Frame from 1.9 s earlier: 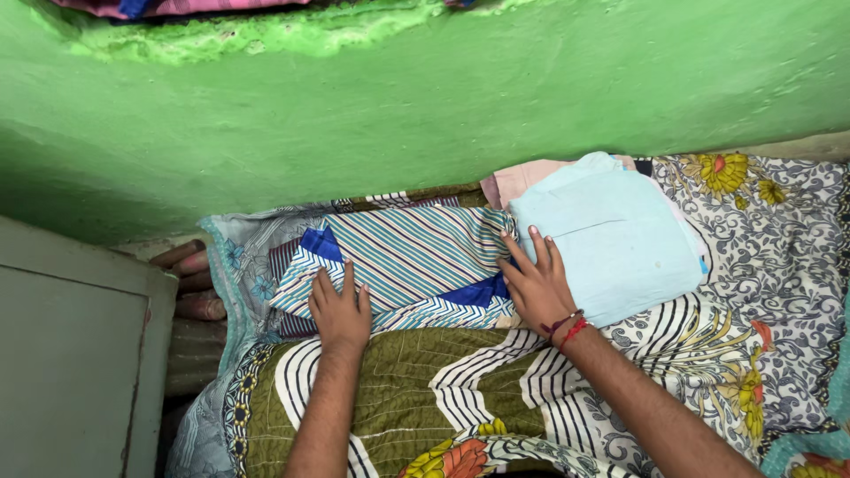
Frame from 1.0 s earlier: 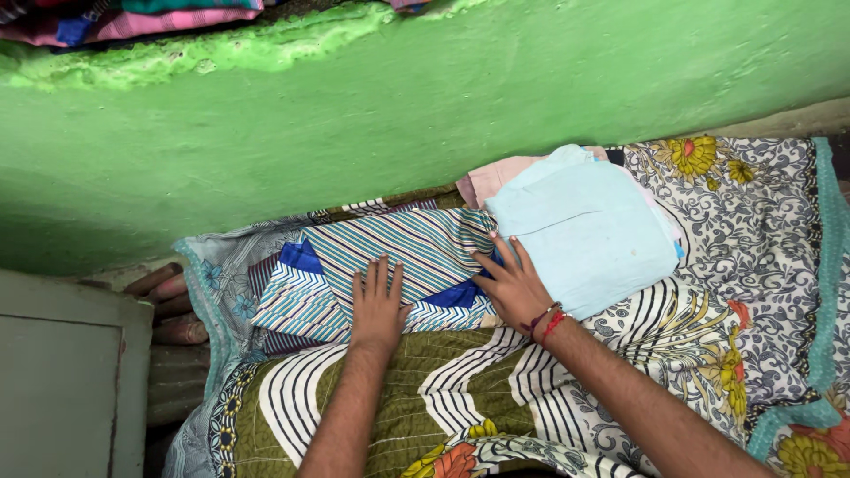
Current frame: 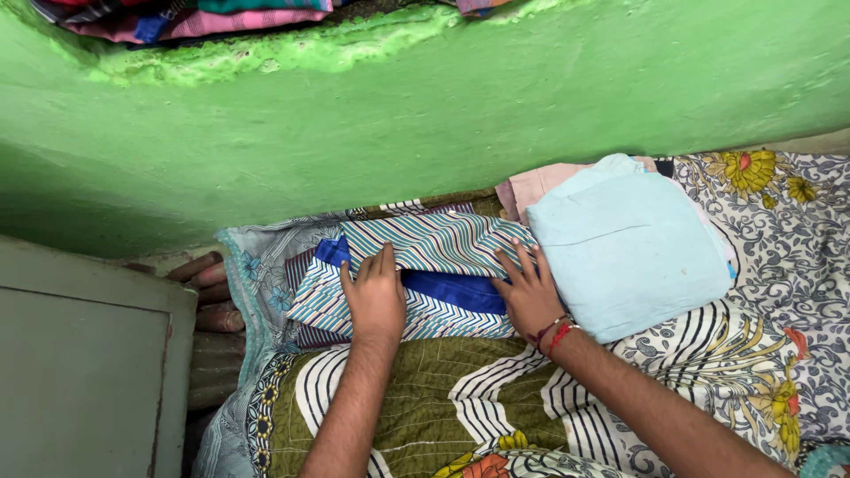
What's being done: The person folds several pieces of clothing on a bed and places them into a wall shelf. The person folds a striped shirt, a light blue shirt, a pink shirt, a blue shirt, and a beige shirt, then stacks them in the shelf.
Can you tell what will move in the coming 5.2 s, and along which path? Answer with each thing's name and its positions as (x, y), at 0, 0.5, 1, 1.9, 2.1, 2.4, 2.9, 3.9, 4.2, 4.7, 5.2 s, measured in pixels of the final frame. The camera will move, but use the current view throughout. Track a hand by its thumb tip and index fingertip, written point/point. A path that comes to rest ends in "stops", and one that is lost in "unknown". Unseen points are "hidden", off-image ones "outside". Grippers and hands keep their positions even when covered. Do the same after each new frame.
left hand: (393, 278)/(385, 244) (364, 293)/(375, 264) (312, 282)/(323, 243) (375, 308)/(337, 288) (368, 312)/(338, 291) (371, 308)/(353, 293) (392, 279)/(376, 274) (382, 309)/(379, 257) (379, 306)/(386, 267) (374, 302)/(386, 266) (354, 322)/(364, 270)
right hand: (505, 293)/(492, 280) (519, 254)/(497, 238) (492, 313)/(483, 316) (487, 326)/(468, 317) (494, 324)/(478, 316) (480, 317)/(467, 310) (447, 321)/(447, 294) (450, 303)/(428, 282) (439, 331)/(444, 280) (467, 331)/(467, 286) (492, 318)/(466, 294)

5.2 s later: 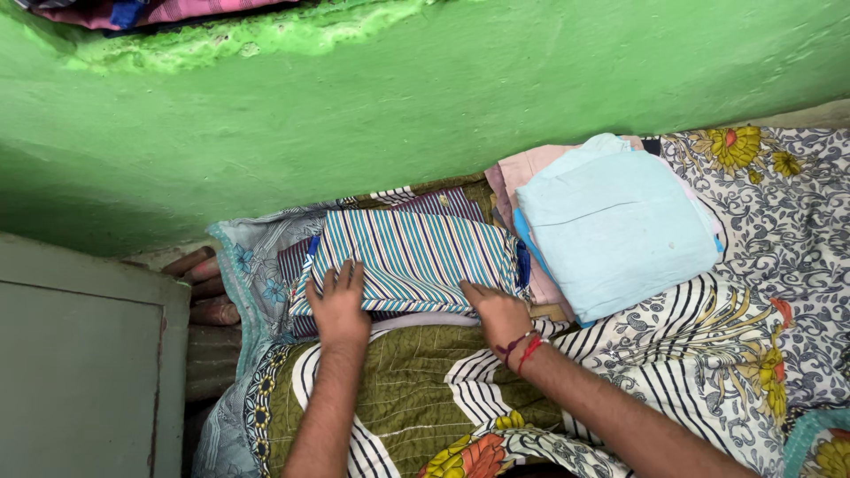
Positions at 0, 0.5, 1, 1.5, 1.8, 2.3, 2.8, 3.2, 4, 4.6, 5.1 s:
teal and white striped cloth: (412, 260) (398, 214) (407, 243) (411, 246) (410, 243) (403, 243) (446, 185) (567, 147) (604, 204) (595, 211) (601, 228)
left hand: (351, 313)/(359, 261) (313, 235)/(323, 185) (348, 305)/(366, 264) (344, 315)/(351, 276) (339, 317)/(349, 276) (308, 305)/(322, 261) (317, 249)/(328, 191) (437, 226)/(457, 166) (523, 292)/(544, 249) (547, 330)/(573, 272) (526, 256)/(518, 220)
right hand: (487, 303)/(461, 280) (488, 186)/(460, 168) (492, 248)/(466, 239) (516, 289)/(473, 256) (514, 270)/(482, 241) (504, 233)/(477, 212) (563, 126)/(524, 100) (688, 76)/(658, 48) (675, 256)/(661, 247) (622, 211)/(646, 201) (648, 219)/(663, 199)

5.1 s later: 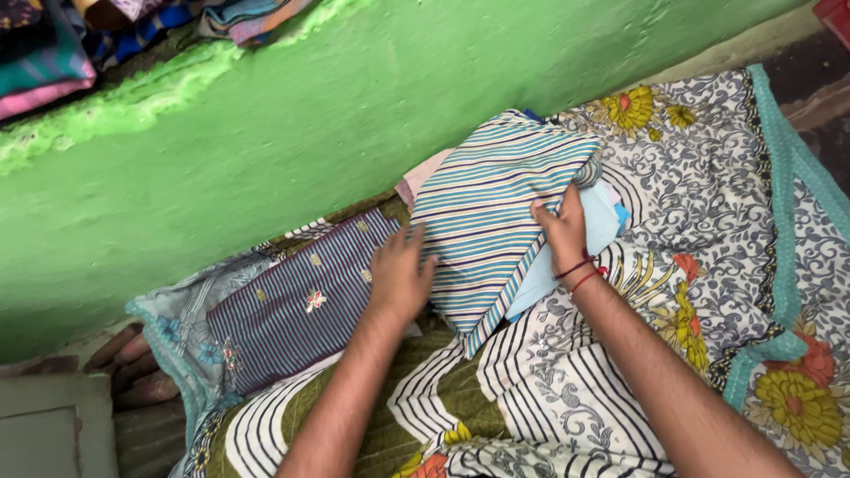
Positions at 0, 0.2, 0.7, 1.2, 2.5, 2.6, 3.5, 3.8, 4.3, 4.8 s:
teal and white striped cloth: (494, 219) (489, 220) (492, 213) (492, 212) (513, 233) (513, 232) (526, 226) (525, 230) (527, 225) (521, 224)
left hand: (431, 263)/(416, 229) (408, 224)/(402, 207) (437, 209)/(425, 230) (431, 198)/(435, 204) (477, 222)/(426, 217) (488, 231)/(441, 209) (482, 214)/(450, 197) (475, 213)/(439, 191) (479, 220)/(475, 188) (460, 214)/(471, 178)
right hand: (534, 201)/(544, 179) (535, 206)/(549, 175) (536, 203)/(547, 171) (544, 187)/(549, 163) (563, 205)/(551, 192) (558, 209)/(547, 192) (576, 199)/(566, 187) (586, 200)/(583, 183) (575, 189)/(550, 177) (562, 188)/(547, 171)

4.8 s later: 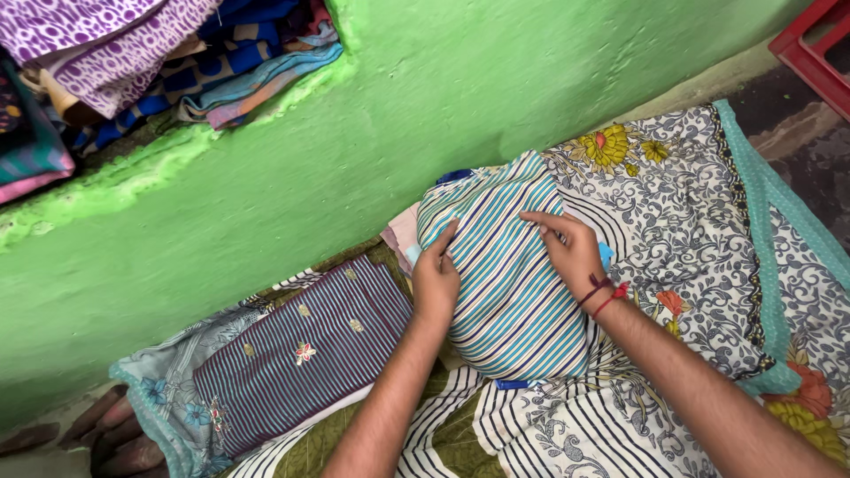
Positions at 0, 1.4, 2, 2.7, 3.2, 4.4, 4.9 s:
teal and white striped cloth: (505, 268) (292, 185) (258, 215) (297, 286) (149, 201) outside outside
left hand: (445, 260)/(453, 225) (191, 246)/(183, 156) (148, 272)/(136, 193) (126, 243)/(50, 175) outside outside outside
right hand: (541, 231)/(525, 216) (403, 138)/(349, 108) (348, 142)/(288, 123) (378, 112)/(351, 82) outside outside outside

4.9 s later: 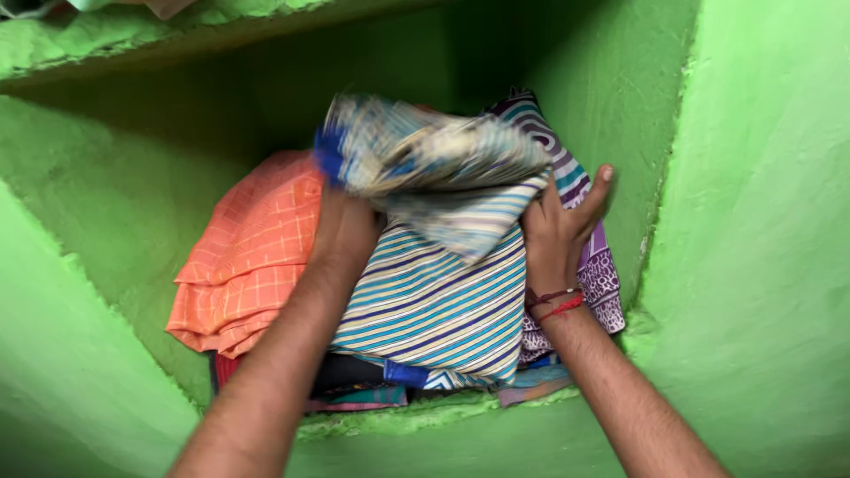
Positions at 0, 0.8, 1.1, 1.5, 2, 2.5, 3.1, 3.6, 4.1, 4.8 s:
teal and white striped cloth: (436, 239) (462, 241) (455, 218) (440, 226) (479, 214) (478, 214) (475, 218) (508, 207) (481, 219) (486, 195)
left hand: (388, 190)/(391, 155) (405, 170)/(371, 137) (393, 174)/(346, 144) (389, 185)/(366, 153) (375, 175)/(367, 151) (380, 184)/(372, 158) (403, 185)/(390, 154) (400, 185)/(388, 152) (392, 183)/(376, 152) (379, 176)/(356, 145)
right hand: (527, 196)/(548, 164) (539, 198)/(537, 155) (518, 142)/(502, 110) (515, 160)/(518, 127) (526, 151)/(521, 129) (536, 136)/(530, 123) (496, 163)/(490, 163) (515, 132)/(523, 120) (492, 198)/(490, 193) (476, 260)/(424, 238)

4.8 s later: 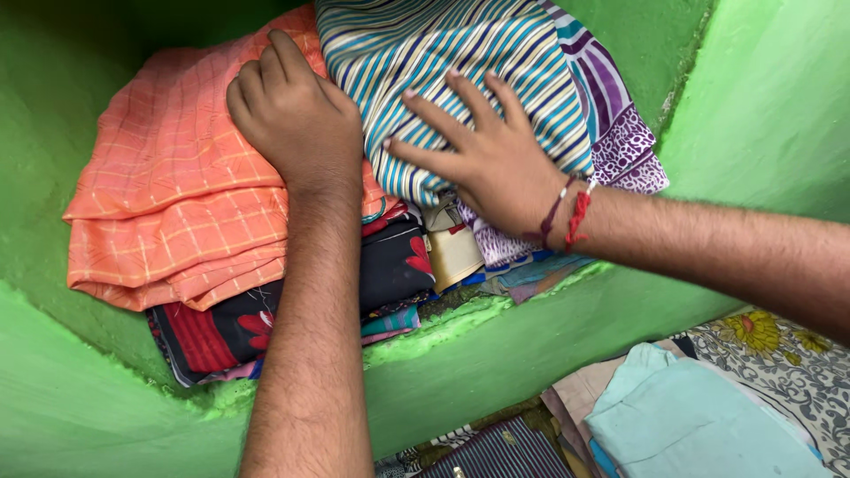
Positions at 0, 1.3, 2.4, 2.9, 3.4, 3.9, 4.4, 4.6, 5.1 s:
teal and white striped cloth: (458, 86) (464, 110) (472, 82) (465, 63) (471, 67) (479, 73) (461, 63) stops
left hand: (311, 77)/(272, 30) (321, 87)/(292, 47) (317, 85)/(289, 40) (324, 94)/(297, 51) (330, 108)/(303, 64) (347, 289)/(322, 235) (358, 328)/(328, 273) (360, 337)/(333, 277) (373, 386)/(343, 335)
right hand: (451, 171)/(390, 150) (443, 24)/outside (450, 164)/(438, 116) (452, 136)/(419, 83) (454, 143)/(437, 92) (475, 176)/(469, 117) (545, 246)/(529, 196) (569, 247)/(548, 202) (609, 286)/(585, 259)

